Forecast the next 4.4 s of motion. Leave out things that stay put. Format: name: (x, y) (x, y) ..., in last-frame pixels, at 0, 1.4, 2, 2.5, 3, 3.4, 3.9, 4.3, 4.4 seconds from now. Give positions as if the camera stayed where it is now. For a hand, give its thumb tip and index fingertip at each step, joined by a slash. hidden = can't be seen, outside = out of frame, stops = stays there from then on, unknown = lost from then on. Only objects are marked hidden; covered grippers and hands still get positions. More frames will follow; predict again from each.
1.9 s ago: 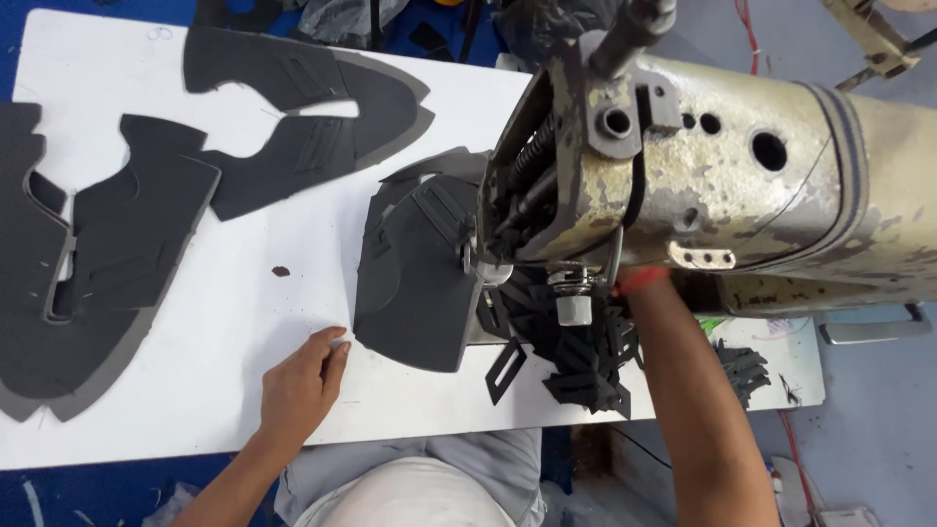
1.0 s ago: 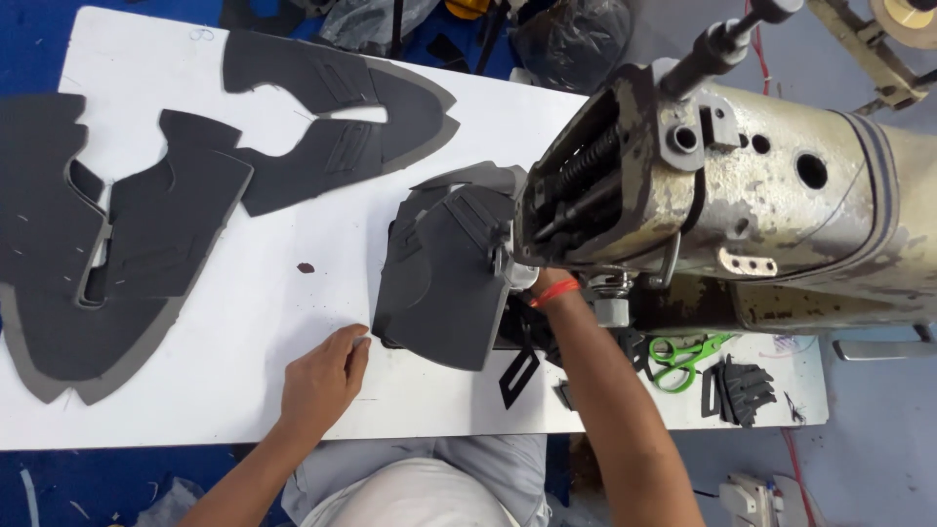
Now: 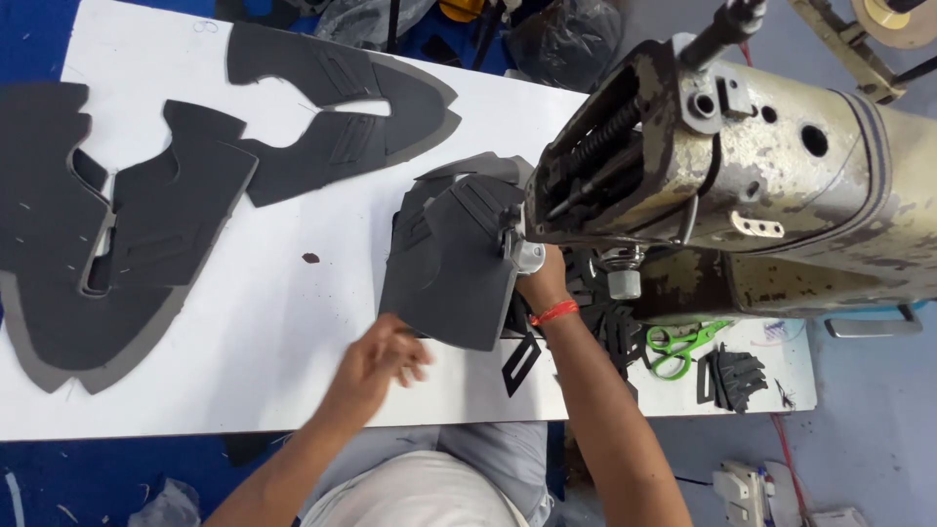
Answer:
dark grey shoe upper: (120, 256) (123, 265) (131, 254) (95, 264) (442, 406) (523, 396) (502, 394) (503, 387) (502, 384)
small black slotted strip: (520, 365) (499, 359) (502, 391) (519, 374) (674, 383) (594, 428) (502, 394) (492, 384) (491, 381)
green-handled thread snips: hidden (533, 367) (547, 405) (568, 392) (733, 437) (663, 461) (570, 430) (613, 412) (600, 406)
left hand: (400, 340)/(414, 322) (83, 295)/outside (109, 289)/(4, 314) (61, 297)/outside (394, 435)/(382, 407) (520, 403)/(527, 359) (491, 403)/(500, 365) (491, 390)/(493, 363) (489, 387)/(491, 362)
right hand: (506, 248)/(508, 232) (501, 364)/(506, 366) (509, 409)/(516, 398) (529, 393)/(535, 380) (671, 412)/(684, 400) (607, 445)/(629, 431) (524, 423)/(533, 405) (578, 394)/(573, 382) (576, 391)/(568, 372)

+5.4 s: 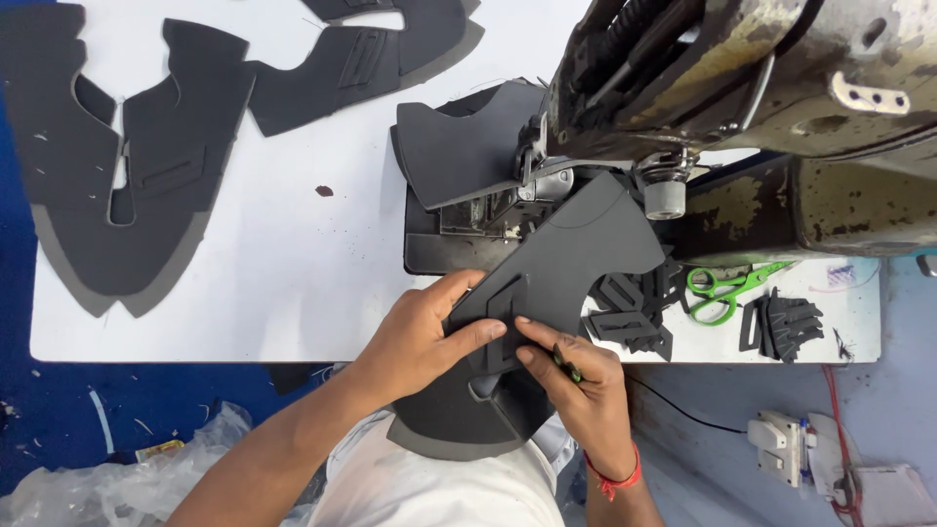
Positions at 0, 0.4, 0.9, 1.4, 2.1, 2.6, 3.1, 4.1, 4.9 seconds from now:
dark grey shoe upper: (466, 146) (466, 146) (466, 146) (466, 146) (466, 146) (466, 146) (466, 146) (372, 143) (284, 149)
dark grey shoe upper: (515, 329) (502, 307) (484, 226) (481, 214) (472, 189) (489, 168) (488, 133) (498, 164) (434, 191)
small black slotted strip: (504, 325) (490, 298) (477, 202) (490, 176) (481, 138) (505, 113) (478, 108) (486, 139) (418, 183)
green-handled thread snips: (567, 365) (561, 354) (559, 318) (567, 275) (563, 257) (571, 224) (696, 350) hidden (490, 359)
left hand: (500, 329)/(488, 283) (504, 289)/(495, 268) (500, 232)/(492, 232) (505, 193)/(502, 197) (513, 202)/(487, 135) (514, 181)/(501, 95) (496, 185)/(470, 127) (384, 98)/(402, 96) (347, 195)/(337, 167)
right hand: (526, 356)/(527, 343) (518, 345)/(521, 311) (508, 307)/(518, 270) (517, 264)/(521, 235) (518, 247)/(537, 227) (530, 203)/(544, 195) (653, 301)/(681, 304) (611, 247)/(599, 232) (497, 359)/(491, 341)

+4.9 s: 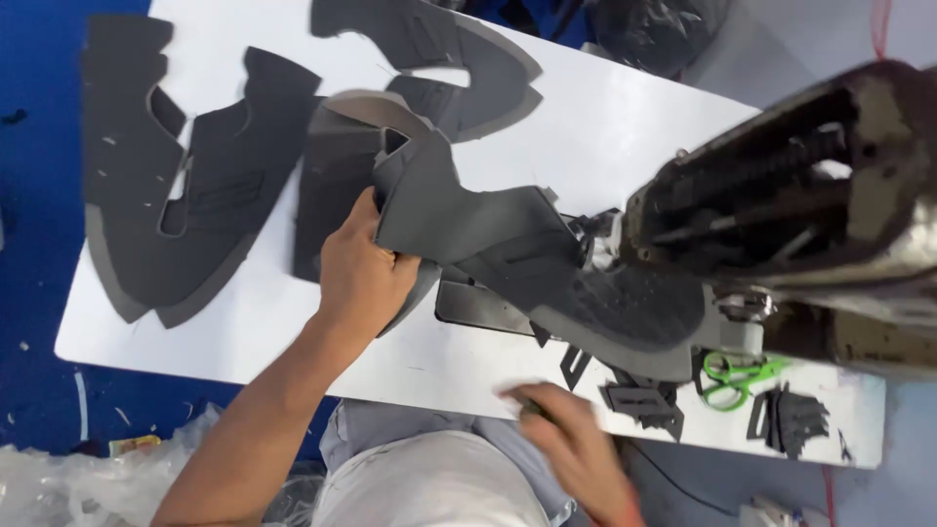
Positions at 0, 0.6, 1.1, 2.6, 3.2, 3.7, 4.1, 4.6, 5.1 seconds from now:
dark grey shoe upper: (344, 168) (350, 131) (426, 92) stops
dark grey shoe upper: (534, 263) (534, 263) (543, 274) (565, 235) (506, 265) (544, 303) (556, 302) (560, 284) (538, 267)
small black slotted strip: (524, 263) (524, 263) (544, 244) (592, 210) (562, 275) (601, 275) (602, 276) (607, 260) (600, 203)
green-handled thread snips: (527, 405) (448, 303) (566, 364) (626, 295) (721, 355) (632, 342) (645, 319) (644, 311) hidden
left hand: (419, 235)/(416, 208) (406, 237)/(405, 218) (539, 256)/(534, 183) (580, 258)/(578, 173) (549, 347)/(522, 374) (559, 286)/(552, 213) (565, 293)/(561, 227) (574, 261)/(571, 197) (580, 218)/(592, 159)
right hand: (535, 407)/(528, 387) (457, 306)/(441, 330) (537, 346)/(567, 300) (599, 269)/(596, 275) (690, 327)/(698, 317) (596, 322)/(615, 280) (614, 303)/(630, 270) (612, 293)/(617, 299) (615, 291)/(612, 274)

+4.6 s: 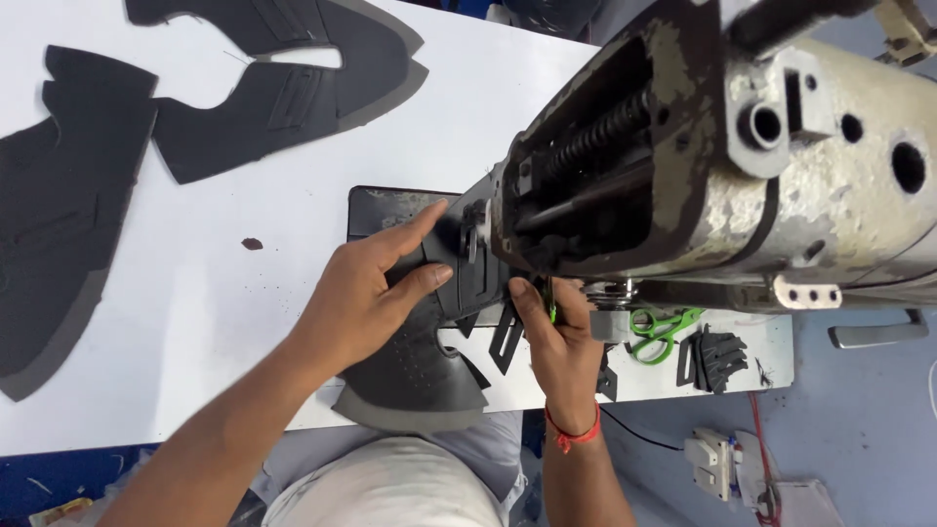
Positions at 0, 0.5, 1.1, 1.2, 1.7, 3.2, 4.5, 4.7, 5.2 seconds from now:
dark grey shoe upper: (439, 300) (428, 280) (458, 235) (439, 247) (438, 283) (439, 185) (431, 219) stops
dark grey shoe upper: (51, 227) (51, 227) (51, 227) (51, 227) (51, 227) (51, 227) (60, 234) outside (495, 457)
small black slotted strip: (476, 271) (471, 206) (478, 241) (479, 247) (485, 280) hidden (516, 168) (516, 168) hidden
small black slotted strip: hidden hidden hidden hidden hidden hidden (507, 344) (523, 348) (772, 424)
green-handled thread snips: (550, 303) hidden hidden hidden (542, 357) (504, 300) (557, 351) (570, 359) (779, 479)
left hand: (451, 273)/(443, 201) (457, 223)/(464, 154) (464, 226)/(461, 194) (460, 284)/(440, 241) (452, 317)/(432, 248) (434, 206)/(438, 127) (6, 276)/outside outside (372, 523)/(372, 488)
right hand: (516, 289)/(523, 294) (531, 280)/(526, 263) (572, 274)/(576, 257) (560, 288)/(570, 274) (503, 346)/(529, 297) (478, 291)/(490, 287) (515, 356)/(518, 330) (536, 357)/(542, 353) (730, 430)/(748, 439)

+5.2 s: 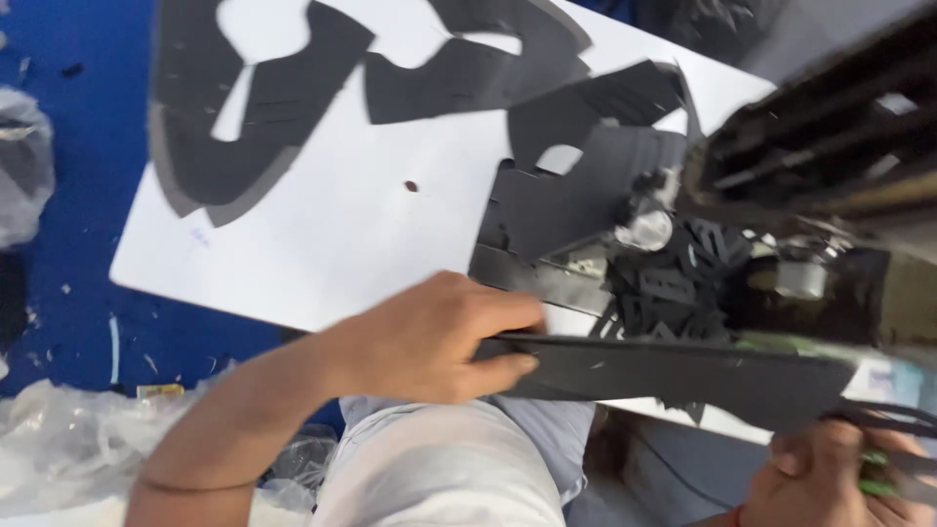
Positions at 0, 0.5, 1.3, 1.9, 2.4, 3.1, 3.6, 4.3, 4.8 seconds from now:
dark grey shoe upper: (615, 373) (577, 365) (579, 350) (576, 354) (583, 350) (571, 310) (564, 283) (571, 263) (567, 241)
small black slotted strip: (886, 422) (580, 368) (565, 343) (563, 347) (570, 344) (568, 305) (565, 279) (580, 242) (585, 207)
green-handled thread snips: (886, 476) (637, 426) (658, 404) (614, 395) (618, 390) (621, 352) (633, 322) (643, 297) (648, 268)
left hand: (522, 374)/(521, 351) (564, 347)/(588, 304) (576, 337)/(587, 302) (581, 337)/(592, 303) (587, 336)/(590, 287) (605, 267)/(587, 257) (603, 237)/(582, 231) (613, 236)/(589, 177) (604, 225)/(598, 148)
right hand: (837, 423)/(856, 433) (603, 406)/(616, 387) (638, 382)/(632, 364) (580, 383)/(580, 370) (578, 379)/(585, 350) (575, 342)/(589, 305) (586, 307)/(597, 282) (599, 280)/(625, 267) (613, 246)/(637, 234)

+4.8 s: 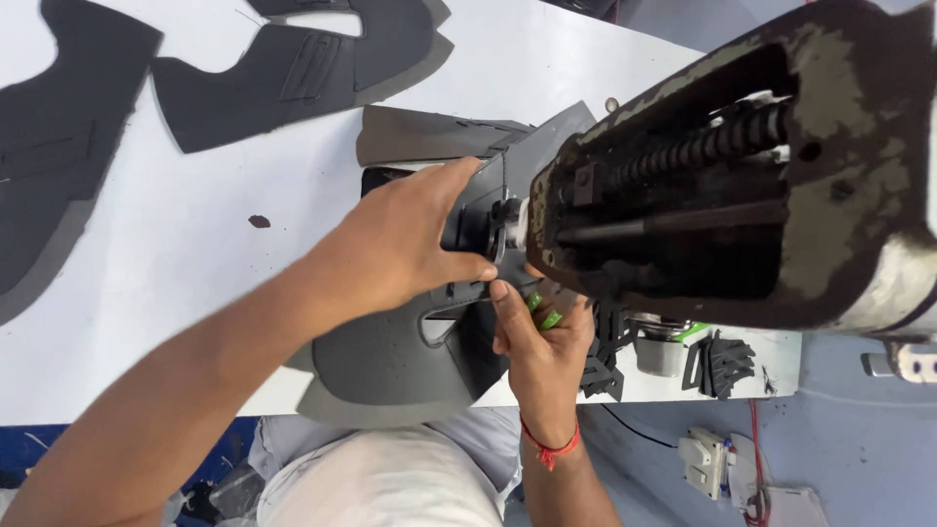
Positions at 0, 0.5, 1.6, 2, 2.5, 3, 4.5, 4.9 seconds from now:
dark grey shoe upper: (432, 139) (432, 139) (432, 139) (343, 175) (297, 56) (238, 118) (328, 62) (328, 62)
dark grey shoe upper: (447, 293) (470, 259) (462, 225) (473, 245) (448, 243) (448, 243) (469, 252) (460, 223)
small black slotted strip: (468, 234) (455, 216) (449, 219) (457, 224) (448, 240) (448, 240) (495, 274) (485, 223)
green-handled thread snips: (546, 307) (650, 386) hidden hidden hidden (330, 285) (578, 338) (577, 303)
left hand: (486, 271)/(467, 165) (469, 274)/(452, 186) (451, 264)/(428, 249) (348, 154)/(357, 156) (330, 197)/(332, 163) (269, 268)/(266, 226) (495, 326)/(452, 225) (498, 279)/(454, 175)
right hand: (503, 287)/(530, 265) (617, 325)/(627, 314) (597, 317)/(608, 305) (601, 314)/(616, 294) (562, 340)/(526, 338) (342, 285)/(324, 298) (538, 322)/(557, 284) (543, 273)/(540, 273)

